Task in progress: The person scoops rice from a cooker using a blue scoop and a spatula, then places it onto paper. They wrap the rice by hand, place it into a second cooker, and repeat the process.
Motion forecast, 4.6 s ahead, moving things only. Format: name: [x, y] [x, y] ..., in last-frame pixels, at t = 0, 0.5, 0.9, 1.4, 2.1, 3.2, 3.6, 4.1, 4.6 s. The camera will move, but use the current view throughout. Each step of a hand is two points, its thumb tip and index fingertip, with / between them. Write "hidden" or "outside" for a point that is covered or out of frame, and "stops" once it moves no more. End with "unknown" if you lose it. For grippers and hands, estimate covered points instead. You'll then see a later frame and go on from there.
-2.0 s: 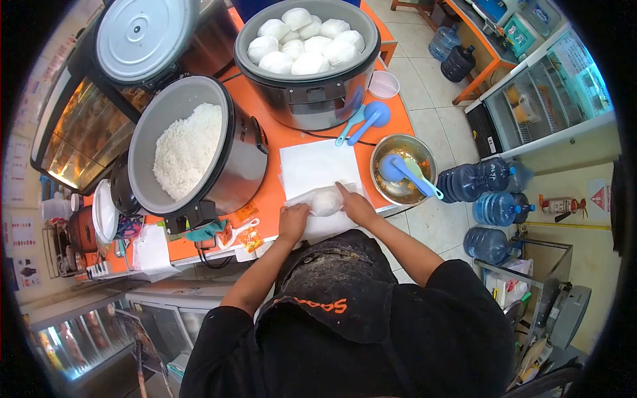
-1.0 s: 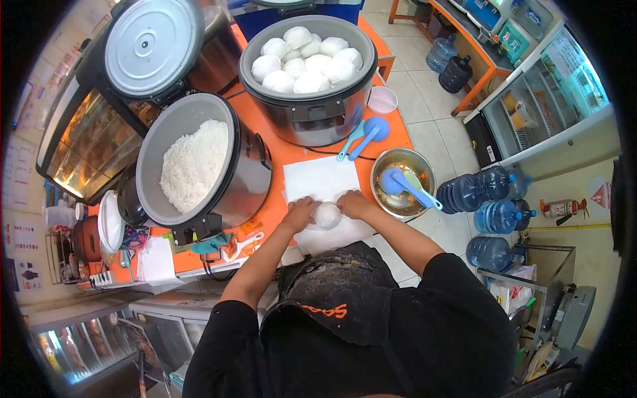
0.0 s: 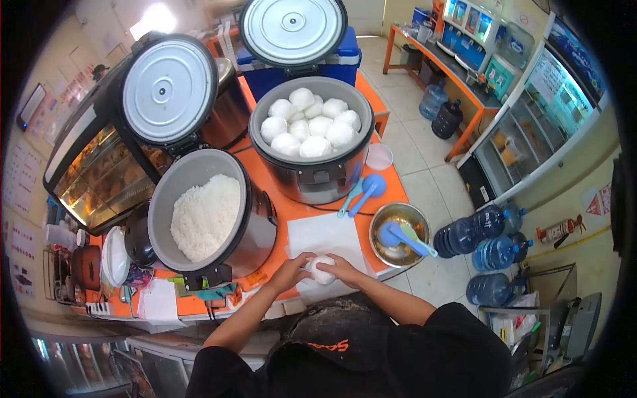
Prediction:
blue rice scoop: [372, 188] [372, 188] [372, 188] [372, 188] [372, 188] [154, 208] [179, 208] [200, 245] [208, 192]
teal rice spatula: [353, 194] [353, 194] [353, 194] [353, 194] [353, 194] [368, 185] [357, 205] [280, 221] [281, 219]
paper-wrapped rice ball: [321, 269] [322, 249] [339, 185] [324, 100] stops
left hand: [312, 275]/[314, 258] [318, 266]/[316, 233] [313, 249]/[300, 222] [308, 270]/[304, 259] [341, 231]/[336, 219] [148, 233]/[142, 226] [175, 220]/[173, 220] [185, 250]/[186, 250] [199, 202]/[198, 197]
right hand: [318, 263]/[316, 259] [334, 228]/[313, 231] [336, 173]/[340, 165] [311, 101]/[321, 90] [350, 98]/[342, 92] [356, 195]/[366, 192] [346, 228]/[350, 221] [261, 254]/[273, 237] [242, 255]/[265, 228]

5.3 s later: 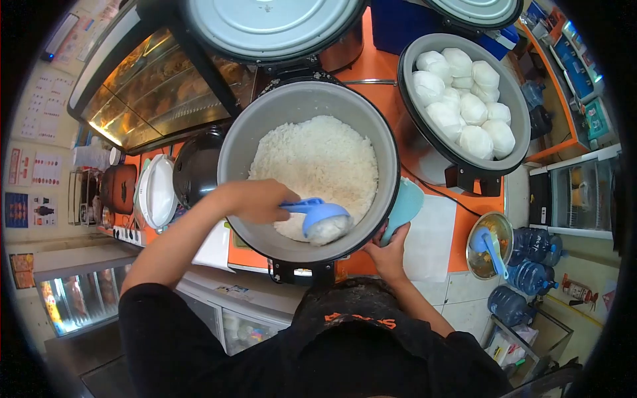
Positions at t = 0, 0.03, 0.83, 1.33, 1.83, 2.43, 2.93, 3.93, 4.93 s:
blue rice scoop: [322, 217] [319, 215] [308, 220] [286, 206] [258, 199] [255, 198] [251, 200] [275, 223] [449, 263]
teal rice spatula: [404, 205] [405, 205] [413, 202] [290, 203] [286, 179] [270, 168] [274, 179] [318, 200] [510, 226]
left hand: [284, 216]/[295, 208] [281, 213]/[291, 205] [270, 227]/[284, 216] [283, 233]/[290, 216] [266, 230]/[269, 222] [265, 231]/[270, 221] [270, 229]/[274, 218] [283, 256]/[284, 242] [431, 288]/[436, 281]
right hand: [358, 244]/[391, 216] [358, 244]/[391, 216] [386, 235]/[401, 213] [334, 242]/[315, 206] [328, 215]/[311, 181] [322, 209]/[304, 174] [319, 219]/[302, 187] [353, 235]/[345, 204] [443, 278]/[432, 257]

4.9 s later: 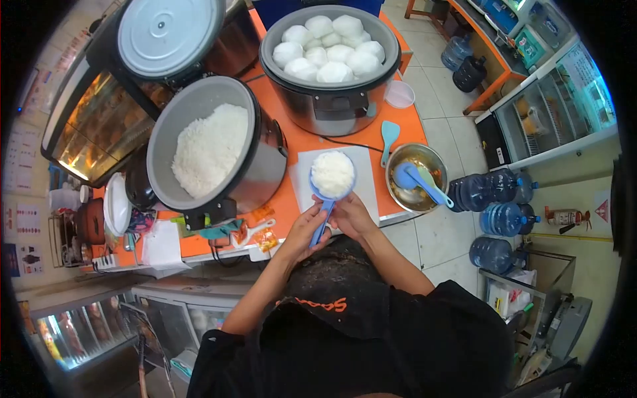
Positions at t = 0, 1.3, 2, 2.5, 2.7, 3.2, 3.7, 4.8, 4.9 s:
blue rice scoop: [331, 179] [385, 133] stops
left hand: [324, 210]/[334, 206] [328, 223]/[328, 220] [319, 226]/[321, 219] [313, 205]/[311, 204] [311, 210]/[309, 207] [304, 203]/[304, 192] [315, 180]/[311, 170] [316, 188]/[315, 182] [318, 192]/[316, 187]
right hand: [338, 199]/[325, 186] [372, 139]/[384, 132] [367, 217]/[364, 216] [360, 194]/[362, 191] [357, 192]/[362, 187] [348, 210]/[341, 201] [342, 217]/[338, 207] [343, 178]/[340, 175] [350, 179]/[344, 177]

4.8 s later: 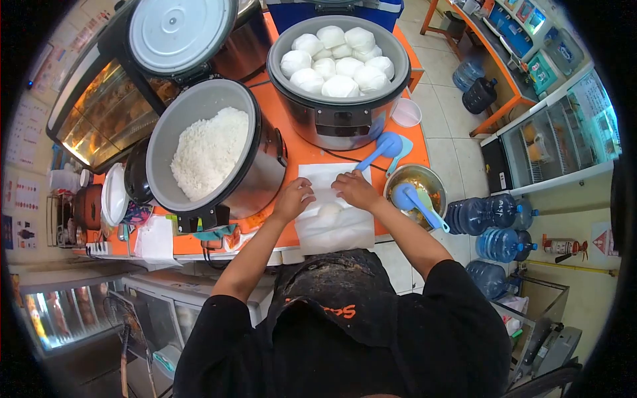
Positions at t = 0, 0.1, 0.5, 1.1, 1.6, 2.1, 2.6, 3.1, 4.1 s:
left hand: [312, 202]/[311, 196] [314, 206]/[312, 200] [318, 240]/[318, 220] [318, 188]/[312, 172] [314, 188]/[315, 178] [316, 186]/[317, 184] [319, 217]/[321, 213] [320, 234]/[320, 224] [315, 224]/[317, 214]
right hand: [340, 194]/[337, 191] [346, 196]/[341, 193] [346, 232]/[344, 227] [338, 234]/[339, 229] [340, 209]/[338, 203] [338, 226]/[332, 217] [356, 210]/[346, 204] [355, 227]/[347, 219] [345, 214]/[344, 213]

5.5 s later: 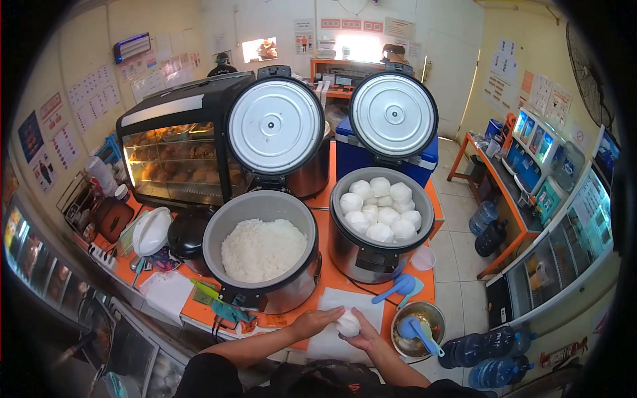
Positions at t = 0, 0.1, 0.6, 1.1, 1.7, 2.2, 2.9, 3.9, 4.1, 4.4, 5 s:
blue rice scoop: [402, 286] [402, 286] [402, 286] [402, 286] [402, 286] [402, 286] [375, 302] [266, 251] [269, 267] [271, 232] [280, 260]
teal rice spatula: [414, 290] [414, 290] [414, 290] [414, 290] [414, 290] [414, 290] [412, 287] [414, 290] [389, 289] [369, 292] [323, 278]
white paper rice wrapper: [347, 323] [348, 320] [358, 318] [393, 259] [412, 208] stops
left hand: [327, 320]/[343, 310] [330, 318]/[345, 304] [345, 325]/[347, 298] [337, 308]/[342, 306] [329, 317]/[328, 314] [347, 339]/[348, 317] [353, 316]/[352, 309] [252, 257]/[250, 256] [252, 270]/[253, 268] [254, 238]/[255, 237] [263, 270]/[265, 265]
right hand: [353, 309]/[342, 312] [359, 304]/[344, 306] [369, 305]/[359, 302] [392, 266]/[395, 241] [407, 206]/[408, 193] [429, 199]/[432, 191] [412, 288]/[425, 281] [406, 307]/[409, 301] [382, 305]/[384, 299] [362, 306]/[366, 301] [288, 296]/[313, 283]

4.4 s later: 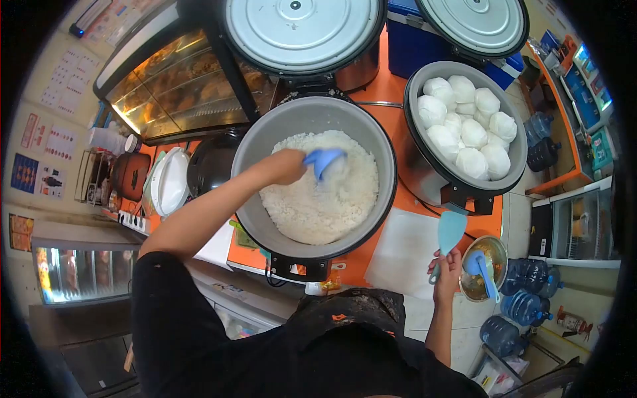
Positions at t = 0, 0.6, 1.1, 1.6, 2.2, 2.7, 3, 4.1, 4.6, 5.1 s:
blue rice scoop: [324, 161] [346, 210] [352, 164] [334, 221] [295, 190] [273, 200] [269, 203] [351, 254] [431, 267] [415, 266]
teal rice spatula: [449, 234] [397, 217] [396, 218] [396, 217] [315, 182] [295, 162] [299, 157] [492, 233] [482, 226] [482, 226]
left hand: [300, 170]/[301, 165] [321, 219]/[322, 209] [326, 171]/[331, 159] [303, 224]/[321, 211] [293, 224]/[298, 215] [278, 230]/[276, 227] [277, 231]/[277, 229] [342, 283]/[340, 274] [415, 292]/[416, 287] [372, 292]/[372, 288]
right hand: [441, 255]/[445, 247] [357, 247]/[386, 225] [355, 248]/[385, 229] [357, 248]/[384, 226] [344, 231]/[333, 197] [334, 197]/[318, 165] [325, 185]/[314, 156] [481, 240]/[481, 239] [433, 278]/[426, 259] [416, 274]/[423, 260]

